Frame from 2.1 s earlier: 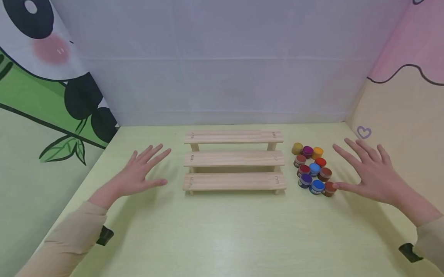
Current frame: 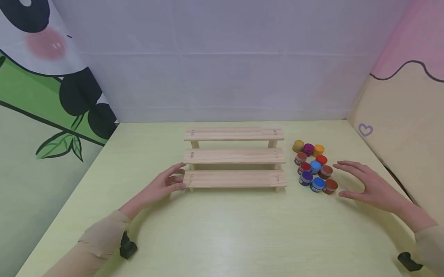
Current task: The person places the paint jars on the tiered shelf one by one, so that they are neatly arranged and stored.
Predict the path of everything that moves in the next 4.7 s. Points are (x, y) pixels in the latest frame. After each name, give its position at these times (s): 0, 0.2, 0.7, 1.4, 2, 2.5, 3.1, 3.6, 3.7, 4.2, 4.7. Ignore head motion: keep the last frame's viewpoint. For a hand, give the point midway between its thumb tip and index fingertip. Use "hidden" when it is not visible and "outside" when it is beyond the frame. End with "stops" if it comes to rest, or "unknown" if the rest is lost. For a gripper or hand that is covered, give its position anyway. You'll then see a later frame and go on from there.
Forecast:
brown paint jar: (330, 187) (330, 187) (330, 187) (330, 187) (330, 186) (333, 175) (321, 154) (311, 133) (308, 129) (286, 120) (256, 125)
right hand: (329, 180) (329, 181) (326, 185) (322, 185) (322, 185) (326, 174) (314, 152) (304, 132) (301, 129) (279, 119) (251, 124)

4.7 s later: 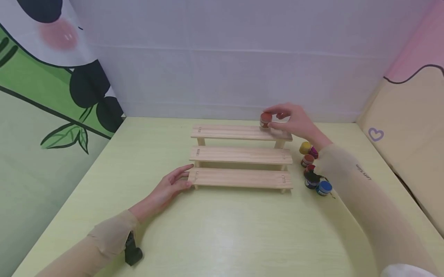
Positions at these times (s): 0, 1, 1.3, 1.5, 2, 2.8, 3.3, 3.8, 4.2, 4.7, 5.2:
brown paint jar: (266, 120) (224, 127) (217, 127) (212, 126) (209, 127) stops
right hand: (260, 119) (217, 125) (210, 126) (206, 125) (201, 126) (201, 125) (202, 125) (206, 123) (219, 121) (244, 122) (268, 134)

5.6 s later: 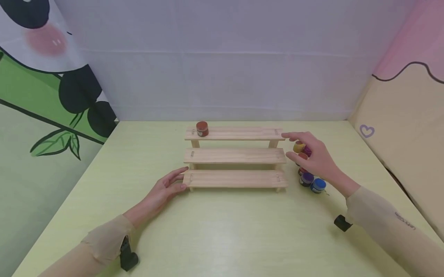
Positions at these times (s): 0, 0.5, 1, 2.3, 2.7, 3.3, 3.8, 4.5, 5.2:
blue paint jar: (318, 185) (318, 185) (318, 185) (324, 175) (319, 159) (298, 137) (273, 129) (252, 125) (233, 125)
right hand: (278, 145) (294, 162) (307, 176) (315, 175) (311, 157) (289, 136) (264, 129) (243, 125) (225, 124)

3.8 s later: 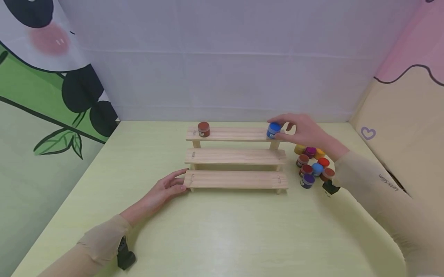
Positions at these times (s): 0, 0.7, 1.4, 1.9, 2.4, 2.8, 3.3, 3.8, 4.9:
blue paint jar: (274, 130) (253, 126) (234, 126) (225, 126) (225, 128) stops
right hand: (265, 130) (244, 126) (226, 124) (217, 124) (217, 127) (217, 127) (218, 128) (218, 127) (245, 117)

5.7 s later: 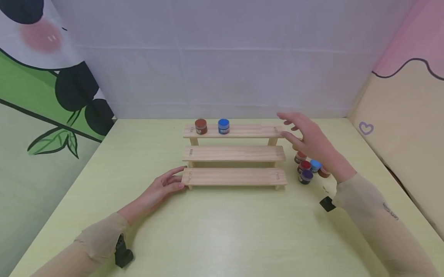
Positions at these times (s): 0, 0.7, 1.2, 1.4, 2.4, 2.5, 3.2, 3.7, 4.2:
dark purple paint jar: (306, 177) (306, 177) (306, 177) (306, 177) (306, 177) (306, 177) (306, 176) (308, 159) (305, 145)
right hand: (274, 125) (293, 144) (298, 162) (300, 166) (297, 176) (298, 176) (298, 175) (300, 159) (297, 144)

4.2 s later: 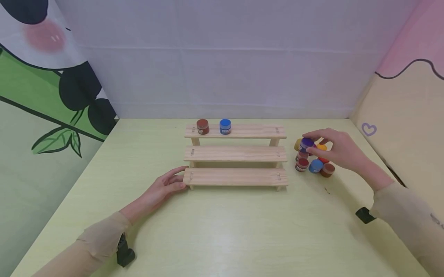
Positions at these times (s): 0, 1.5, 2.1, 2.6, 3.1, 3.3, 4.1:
dark purple paint jar: (307, 145) (285, 126) (266, 122) (256, 122) (252, 124) stops
right hand: (299, 145) (279, 125) (259, 121) (249, 120) (244, 122) stops

